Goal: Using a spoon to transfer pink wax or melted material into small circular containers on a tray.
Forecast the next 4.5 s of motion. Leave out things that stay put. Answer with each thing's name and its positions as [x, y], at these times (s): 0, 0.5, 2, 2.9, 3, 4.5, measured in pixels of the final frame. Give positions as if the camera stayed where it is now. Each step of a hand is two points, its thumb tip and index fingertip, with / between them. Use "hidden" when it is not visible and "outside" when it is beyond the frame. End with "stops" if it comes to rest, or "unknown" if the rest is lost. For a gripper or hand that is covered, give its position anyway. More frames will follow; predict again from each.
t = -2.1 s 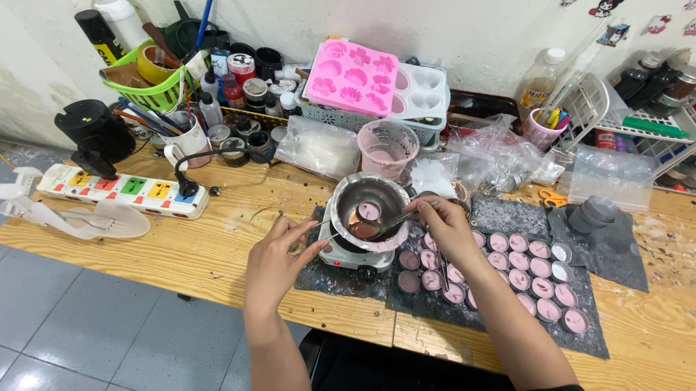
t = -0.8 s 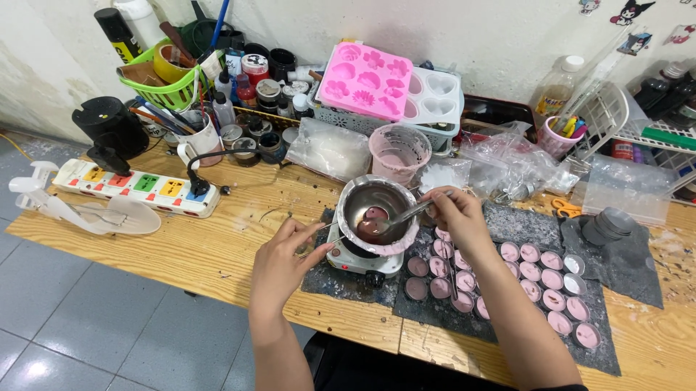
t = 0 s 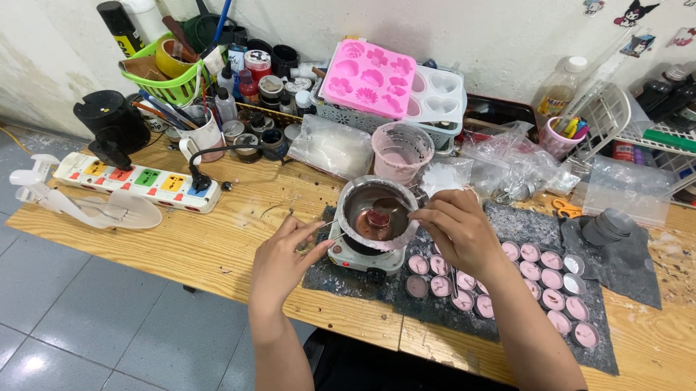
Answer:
large metal spoon: [402, 210] [397, 212] [402, 209] [406, 222] [401, 209] [408, 196]
right hand: [422, 225]/[414, 215] [413, 224]/[408, 215] [416, 224]/[413, 215] [421, 219]/[419, 216] [413, 222]/[411, 215] [443, 195]/[432, 194]

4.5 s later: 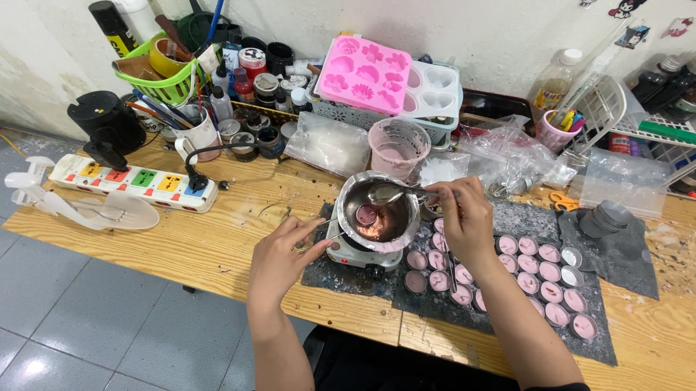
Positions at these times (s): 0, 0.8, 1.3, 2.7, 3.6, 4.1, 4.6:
large metal spoon: [405, 191] [397, 204] [419, 200] [395, 206] [405, 216] [415, 216] [400, 216]
small round metal tealight cup: [365, 215] [377, 213] [369, 216] [372, 215] [379, 227] [370, 219] [365, 212]
pink wax disc: [365, 215] [377, 213] [369, 216] [372, 215] [379, 227] [370, 219] [365, 211]
right hand: [439, 189]/[429, 188] [413, 214]/[410, 208] [441, 200]/[435, 203] [409, 218]/[406, 209] [416, 217]/[416, 216] [436, 206]/[428, 210] [441, 186]/[426, 196]

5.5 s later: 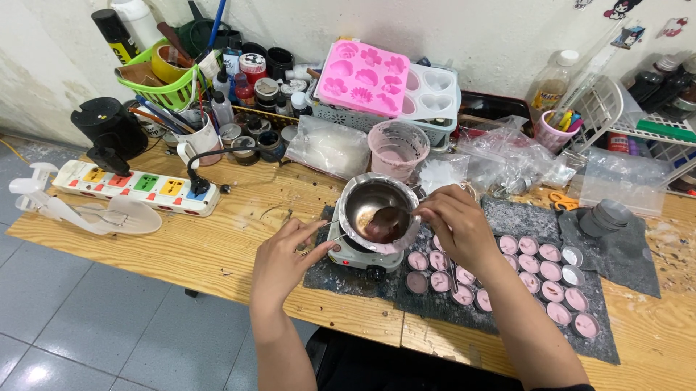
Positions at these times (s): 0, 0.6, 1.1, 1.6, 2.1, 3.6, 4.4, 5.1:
large metal spoon: [405, 218] [407, 200] [402, 225] [414, 191] [403, 209] [404, 216] stops
long metal tweezers: [452, 274] [452, 274] [452, 274] [452, 274] [452, 274] [410, 225] [407, 219] [400, 225]
small round metal tealight cup: [376, 229] [376, 219] [379, 215] [379, 221] [375, 231] stops
pink wax disc: [376, 229] [376, 219] [379, 215] [379, 221] [375, 231] [377, 232] [377, 219] [374, 221]
right hand: [419, 212]/[416, 209] [424, 207]/[421, 205] [432, 194]/[422, 206] [444, 193]/[437, 193] [430, 207]/[428, 189] [418, 230]/[426, 220] [412, 219]/[417, 218] [405, 226]/[416, 226]

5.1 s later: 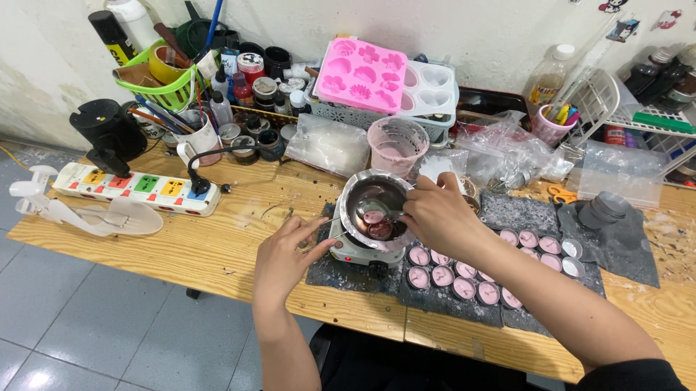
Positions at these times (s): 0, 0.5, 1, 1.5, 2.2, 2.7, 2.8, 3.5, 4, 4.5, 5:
long metal tweezers: [400, 219] [411, 231] [428, 239] [431, 237] [435, 234] [474, 227] [474, 232] [452, 216] [447, 225] [441, 227] [437, 225]
small round metal tealight cup: [380, 229] [383, 227] [396, 227] [400, 222] [403, 222] [443, 219] [445, 227] [429, 220] stops
right hand: [404, 221]/[416, 221] [432, 247]/[426, 237] [443, 253]/[446, 248] [444, 250]/[448, 243] [450, 249]/[453, 242] [495, 244]/[499, 238] [489, 243]/[495, 240] [460, 228]/[466, 223] [462, 239]/[451, 221] [455, 247]/[446, 224] [454, 245]/[440, 224]

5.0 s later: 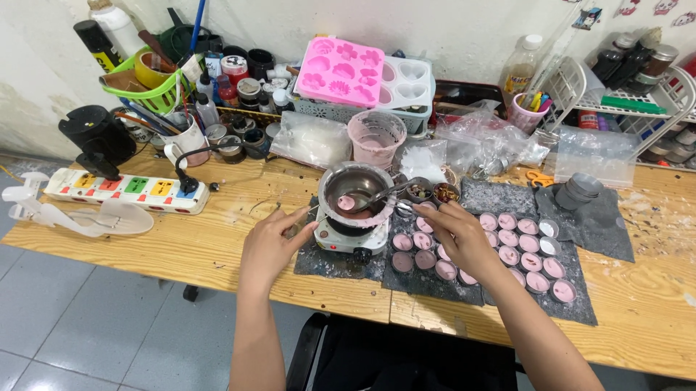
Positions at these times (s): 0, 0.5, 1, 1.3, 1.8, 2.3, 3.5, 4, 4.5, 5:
long metal tweezers: [414, 206] [411, 204] [407, 204] [406, 204] [408, 203] [417, 201] [400, 214] [389, 219] [405, 212] [393, 218]
right hand: [430, 224]/[416, 205] [429, 220]/[415, 201] [424, 225]/[412, 204] [420, 226]/[411, 207] [421, 225]/[410, 205] [425, 212]/[426, 202] [408, 226]/[405, 214] [397, 234]/[393, 226] [413, 225]/[411, 213] [398, 229]/[395, 222]

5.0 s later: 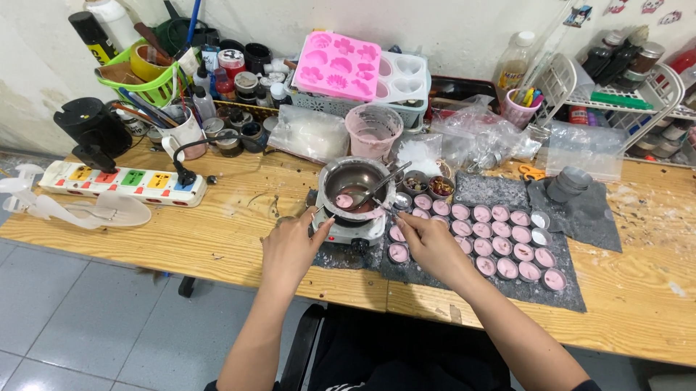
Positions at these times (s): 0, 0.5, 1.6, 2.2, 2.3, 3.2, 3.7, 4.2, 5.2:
long metal tweezers: [394, 213] [398, 201] [416, 195] [407, 195] [407, 196] [396, 194] [415, 200] [413, 227] [365, 212]
left hand: [333, 221]/[313, 210] [333, 222]/[314, 210] [331, 223]/[313, 210] [320, 212]/[315, 213] [314, 208]/[303, 222] [345, 192]/[354, 182] [352, 187]/[343, 168] [322, 227]/[301, 207] [319, 227]/[310, 201]
right hand: [399, 224]/[395, 217] [405, 214]/[406, 202] [425, 208]/[422, 199] [416, 200]/[420, 190] [416, 200]/[419, 191] [421, 205]/[409, 197] [430, 210]/[424, 200] [417, 246]/[419, 235] [375, 224]/[369, 214]

